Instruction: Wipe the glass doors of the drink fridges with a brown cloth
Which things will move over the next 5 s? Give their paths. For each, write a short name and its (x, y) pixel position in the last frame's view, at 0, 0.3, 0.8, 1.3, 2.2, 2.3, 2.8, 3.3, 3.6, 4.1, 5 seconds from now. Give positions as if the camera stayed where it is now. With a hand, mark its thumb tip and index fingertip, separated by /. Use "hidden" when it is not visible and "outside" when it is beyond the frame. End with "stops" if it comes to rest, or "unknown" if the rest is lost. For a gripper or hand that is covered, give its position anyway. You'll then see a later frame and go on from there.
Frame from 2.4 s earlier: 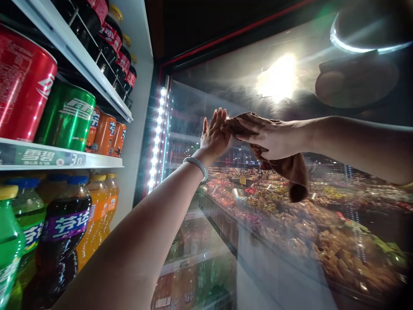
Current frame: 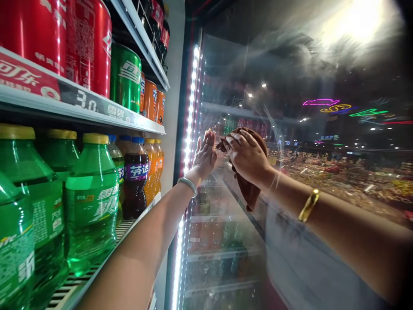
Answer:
brown cloth: (248, 164) (236, 160) (252, 154) (280, 161) outside (392, 177) outside outside outside hidden outside
left hand: (215, 151)/(214, 133) (217, 155)/(217, 138) (234, 151)/(234, 131) (251, 156)/(251, 134) (304, 169)/(310, 138) (319, 170)/(326, 136) (369, 198)/(377, 159) outside outside outside outside
right hand: (231, 151)/(217, 140) (223, 149)/(215, 138) (242, 140)/(234, 127) (265, 143)/(257, 126) (386, 152)/(387, 123) (368, 151)/(362, 125) outside outside outside unknown

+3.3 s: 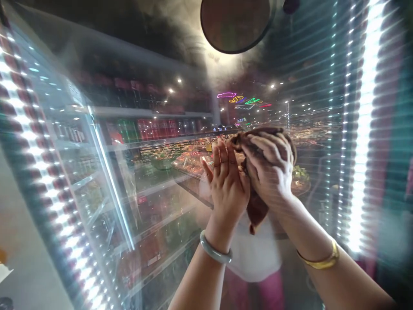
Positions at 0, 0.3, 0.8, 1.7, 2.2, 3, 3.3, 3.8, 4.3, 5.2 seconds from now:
brown cloth: (262, 168) (295, 172) (315, 192) (299, 223) (292, 220) (252, 209) (264, 224) (249, 227) (225, 225) (201, 222)
left hand: (239, 171)/(233, 144) (258, 178)/(252, 150) (279, 206)/(275, 178) (260, 224)/(258, 202) (250, 223)/(249, 205) (235, 224)/(231, 205) (224, 227)/(219, 208) (208, 231)/(204, 213) (195, 240)/(191, 222) (187, 237)/(181, 220)
right hand: (252, 159)/(243, 145) (289, 151)/(281, 136) (311, 179)/(307, 165) (291, 218)/(290, 209) (285, 221)/(283, 214) (247, 216)/(243, 206) (258, 222)/(259, 209) (242, 226)/(242, 216) (217, 230)/(216, 220) (193, 235)/(190, 226)

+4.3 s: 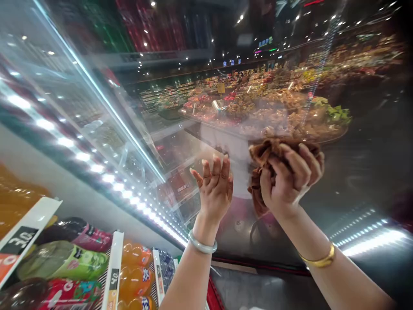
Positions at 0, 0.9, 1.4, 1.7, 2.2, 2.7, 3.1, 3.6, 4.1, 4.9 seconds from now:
brown cloth: (274, 164) (236, 162) (212, 173) (209, 167) (199, 179) (224, 187) (230, 196) (246, 198) (257, 199) (307, 185)
left hand: (227, 178)/(227, 161) (216, 175)/(212, 159) (192, 183)/(184, 166) (190, 187)/(184, 170) (184, 194)/(179, 177) (200, 202)/(197, 188) (209, 203)/(201, 192) (226, 201)/(218, 190) (239, 204)/(229, 192) (277, 207)/(280, 190)
right hand: (259, 170)/(262, 158) (224, 174)/(223, 165) (204, 184)/(195, 177) (198, 181)/(191, 172) (193, 191)/(182, 186) (217, 196)/(209, 190) (229, 203)/(218, 202) (243, 204)/(234, 200) (254, 208)/(246, 207) (291, 197)/(291, 190)

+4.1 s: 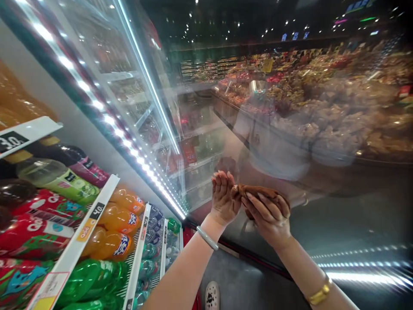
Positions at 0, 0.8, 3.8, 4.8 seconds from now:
brown cloth: (261, 196) (341, 204) (318, 234) (269, 210)
left hand: (237, 194)/(230, 177) (283, 214)/(296, 196) (264, 228)/(272, 216) (242, 210)/(243, 199)
right hand: (254, 205)/(244, 200) (308, 211)/(313, 202) (286, 230)/(304, 229) (250, 217)/(252, 211)

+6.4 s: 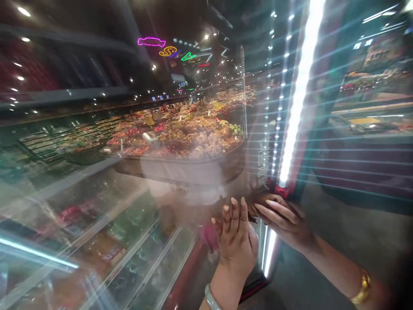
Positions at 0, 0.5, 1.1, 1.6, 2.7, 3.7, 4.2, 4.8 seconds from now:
brown cloth: (271, 205) (301, 201) (309, 176) (311, 210) hidden hidden hidden hidden
red-framed glass fridge door: (161, 155) (135, 154) (51, 92) (90, 111) hidden hidden hidden hidden
left hand: (246, 223)/(242, 202) (297, 230)/(297, 203) (325, 203)/(329, 169) (329, 245)/(343, 221) (402, 275)/(402, 254) unknown
right hand: (266, 211)/(257, 208) (287, 217)/(291, 215) (321, 198)/(314, 178) (326, 234)/(331, 214) unknown

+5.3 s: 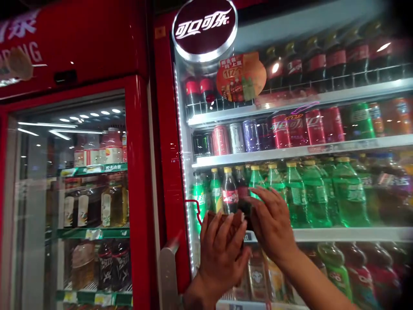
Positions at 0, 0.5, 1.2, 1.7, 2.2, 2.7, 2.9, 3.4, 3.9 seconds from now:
brown cloth: (245, 211) (234, 157) (218, 122) (233, 116) (255, 120) (260, 120) (259, 126) (264, 117) (274, 114)
left hand: (243, 248)/(244, 227) (235, 150)/(236, 141) (224, 119)/(221, 113) (246, 115)/(246, 108) (274, 113)/(271, 105) (282, 114)/(280, 106) (281, 121)/(284, 113) (294, 109)/(293, 103) (304, 106)/(301, 100)
right hand: (255, 211)/(245, 200) (239, 152)/(232, 132) (235, 130)/(234, 111) (273, 123)/(266, 106) (279, 119)/(272, 103) (282, 116)/(278, 98) (285, 114)/(282, 96) (289, 111)/(284, 94) (324, 103)/(314, 88)

